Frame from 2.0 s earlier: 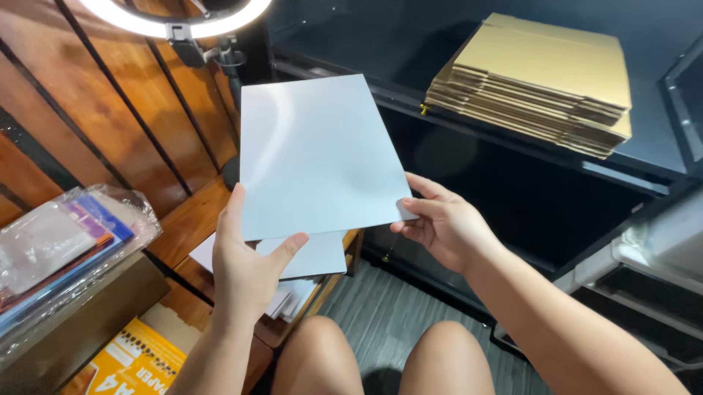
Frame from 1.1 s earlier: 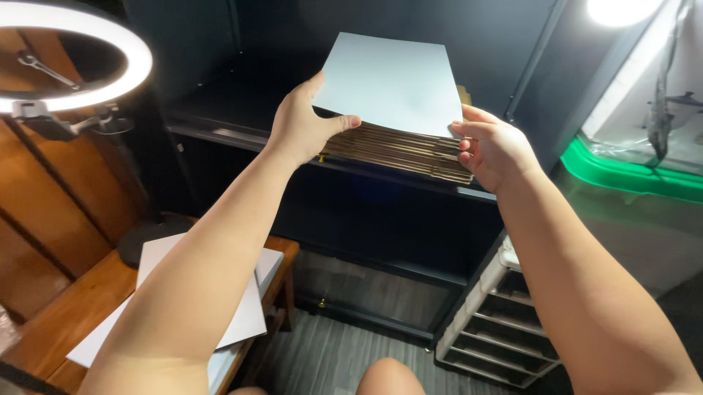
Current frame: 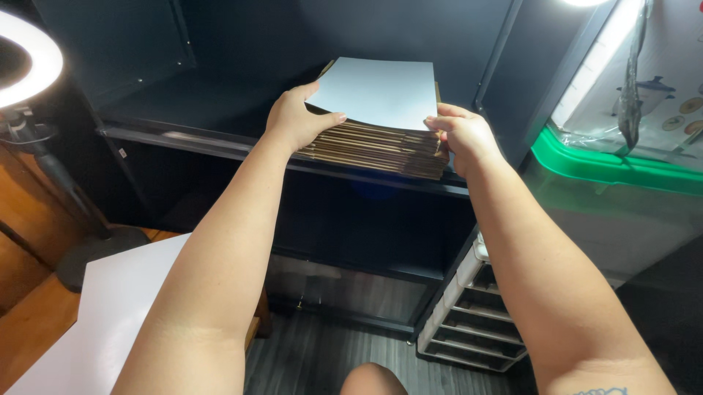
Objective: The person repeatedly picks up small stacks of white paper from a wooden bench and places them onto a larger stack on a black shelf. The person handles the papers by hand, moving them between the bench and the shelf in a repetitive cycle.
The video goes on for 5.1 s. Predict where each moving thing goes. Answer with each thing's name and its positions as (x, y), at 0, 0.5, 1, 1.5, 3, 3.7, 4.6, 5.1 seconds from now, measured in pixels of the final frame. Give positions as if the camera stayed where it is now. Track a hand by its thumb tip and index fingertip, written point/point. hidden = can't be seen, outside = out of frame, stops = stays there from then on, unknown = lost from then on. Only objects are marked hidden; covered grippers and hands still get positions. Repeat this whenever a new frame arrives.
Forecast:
thin stack of glossy white paper: (123, 298) (123, 298) (123, 298) (123, 298) (123, 298) (123, 298) (93, 344) (74, 349)
left hand: (346, 119)/(315, 86) (343, 119)/(319, 93) (336, 119)/(321, 93) (332, 117)/(320, 95) (292, 148)/(267, 119) (134, 375)/(96, 357) outside outside
right hand: (422, 122)/(431, 104) (425, 126)/(437, 115) (428, 123)/(435, 137) (418, 134)/(428, 129) (421, 151)/(436, 130) (227, 302)/(230, 289) (186, 384)/(189, 332) (183, 381)/(190, 334)

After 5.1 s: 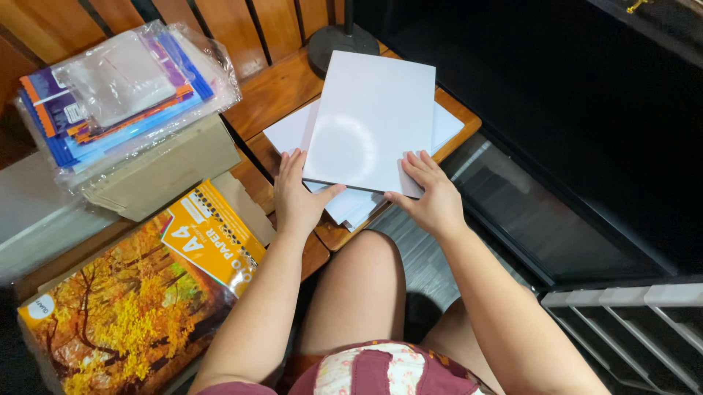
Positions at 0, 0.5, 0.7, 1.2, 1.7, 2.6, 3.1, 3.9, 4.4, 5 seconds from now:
thin stack of glossy white paper: (371, 121) (374, 120) (376, 120) (376, 117) (376, 116) (378, 116) (379, 115) (391, 115) (392, 115) (403, 123)
left hand: (345, 187)/(304, 154) (348, 187)/(304, 152) (348, 187)/(304, 152) (350, 184)/(304, 152) (342, 177)/(304, 152) (342, 179)/(304, 152) (342, 178)/(305, 151) (337, 152)/(316, 147) (329, 151)/(312, 135) (351, 176)/(327, 154)
right hand: (386, 196)/(404, 161) (387, 192)/(404, 161) (388, 191)/(404, 162) (391, 188)/(403, 166) (392, 187)/(402, 166) (394, 192)/(403, 169) (395, 192)/(403, 170) (409, 179)/(440, 162) (424, 171)/(438, 156) (433, 177)/(449, 158)

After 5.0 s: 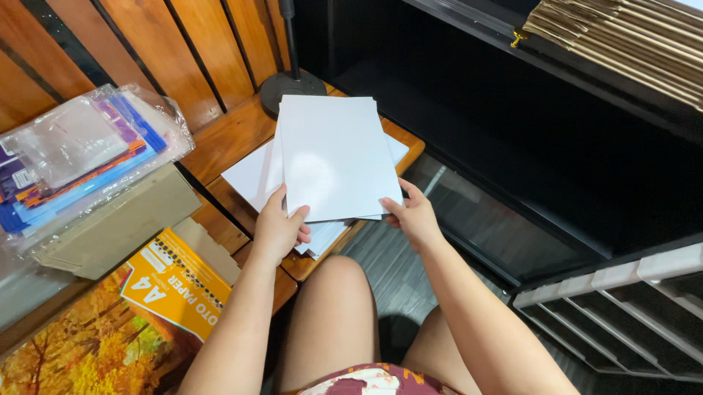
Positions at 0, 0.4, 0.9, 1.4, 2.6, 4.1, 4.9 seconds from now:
thin stack of glossy white paper: (336, 156) (337, 155) (337, 155) (337, 154) (350, 113) outside outside
left hand: (306, 208)/(282, 190) (303, 212)/(283, 191) (303, 212)/(283, 190) (302, 209)/(282, 191) (316, 196)/(271, 145) outside outside
right hand: (383, 200)/(397, 181) (382, 200)/(398, 182) (383, 199)/(399, 181) (395, 191)/(395, 184) (421, 162)/(412, 131) outside outside

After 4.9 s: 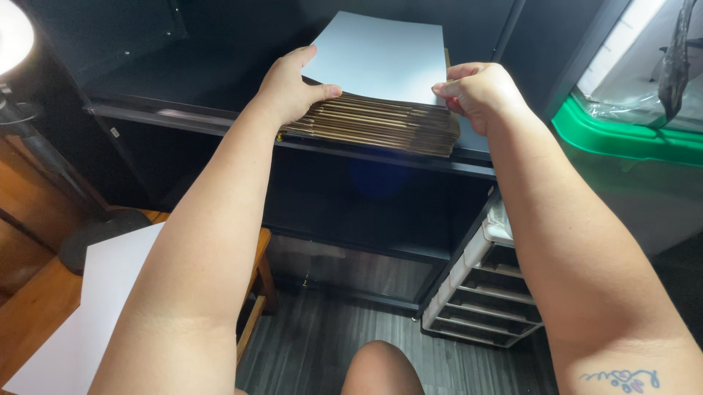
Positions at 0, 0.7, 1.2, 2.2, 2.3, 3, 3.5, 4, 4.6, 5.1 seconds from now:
left hand: (341, 91)/(311, 47) (338, 91)/(313, 52) (340, 91)/(314, 54) (321, 88)/(314, 67) (319, 89)/(313, 65) (312, 88)/(316, 78) (308, 88)/(314, 84) (310, 85)/(314, 86) (309, 87)/(313, 86) (304, 88)/(310, 86)
right hand: (432, 88)/(443, 73) (435, 90)/(446, 76) (437, 90)/(445, 81) (423, 104)/(439, 95) (422, 107)/(440, 96) (423, 110)/(437, 100) (432, 108)/(442, 102) (436, 106)/(442, 103) (438, 106)/(438, 100) (438, 104)/(434, 103)

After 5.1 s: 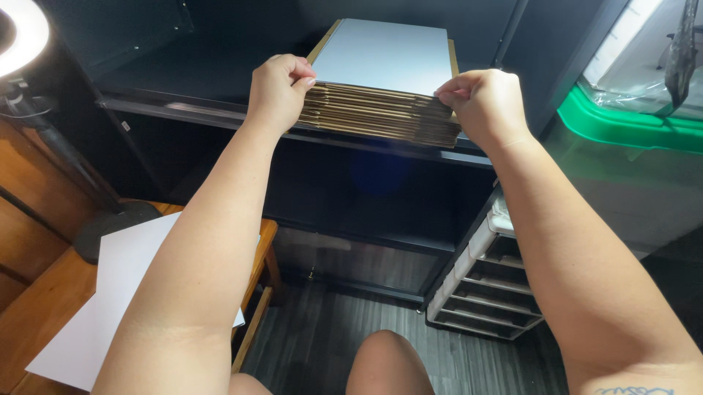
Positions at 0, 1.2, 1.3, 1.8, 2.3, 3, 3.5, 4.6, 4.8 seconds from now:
thin stack of glossy white paper: (386, 55) (369, 77) stops
thin stack of glossy white paper: (127, 272) (127, 272) (127, 272) (97, 316) (82, 319) (81, 317) (85, 315) (80, 309) (81, 310)
left hand: (310, 80)/(316, 78) (142, 353)/(108, 346) (148, 362)/(108, 351) (134, 378)/(83, 370) (136, 370)/(82, 367) (145, 367)/(83, 364) (146, 366)/(84, 364) (124, 366)/(75, 361) (117, 376)/(78, 358)
right hand: (442, 95)/(439, 93) (297, 241)/(290, 235) (275, 259)/(269, 251) (211, 342)/(210, 300) (207, 343)/(210, 301) (206, 339)/(212, 305) (207, 335)/(213, 305) (211, 327)/(223, 310) (212, 327)/(236, 296)

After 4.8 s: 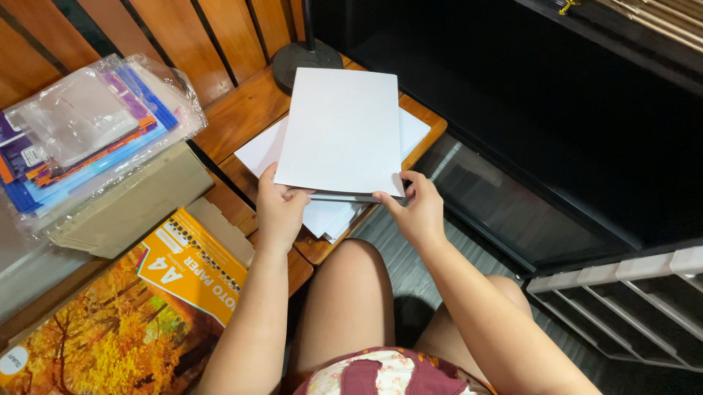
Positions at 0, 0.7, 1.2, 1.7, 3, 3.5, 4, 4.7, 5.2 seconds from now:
thin stack of glossy white paper: (342, 128) (343, 131) (343, 131) (343, 132) (356, 102) outside outside outside outside
left hand: (301, 196)/(275, 167) (299, 184)/(275, 166) (299, 184)/(276, 165) (299, 185)/(276, 166) (323, 180)/(286, 133) (455, 96)/(416, 3) outside outside outside
right hand: (377, 195)/(403, 178) (392, 183)/(404, 168) (393, 184)/(404, 168) (391, 185)/(404, 169) (419, 153)/(431, 126) (650, 84)/(684, 31) outside outside outside

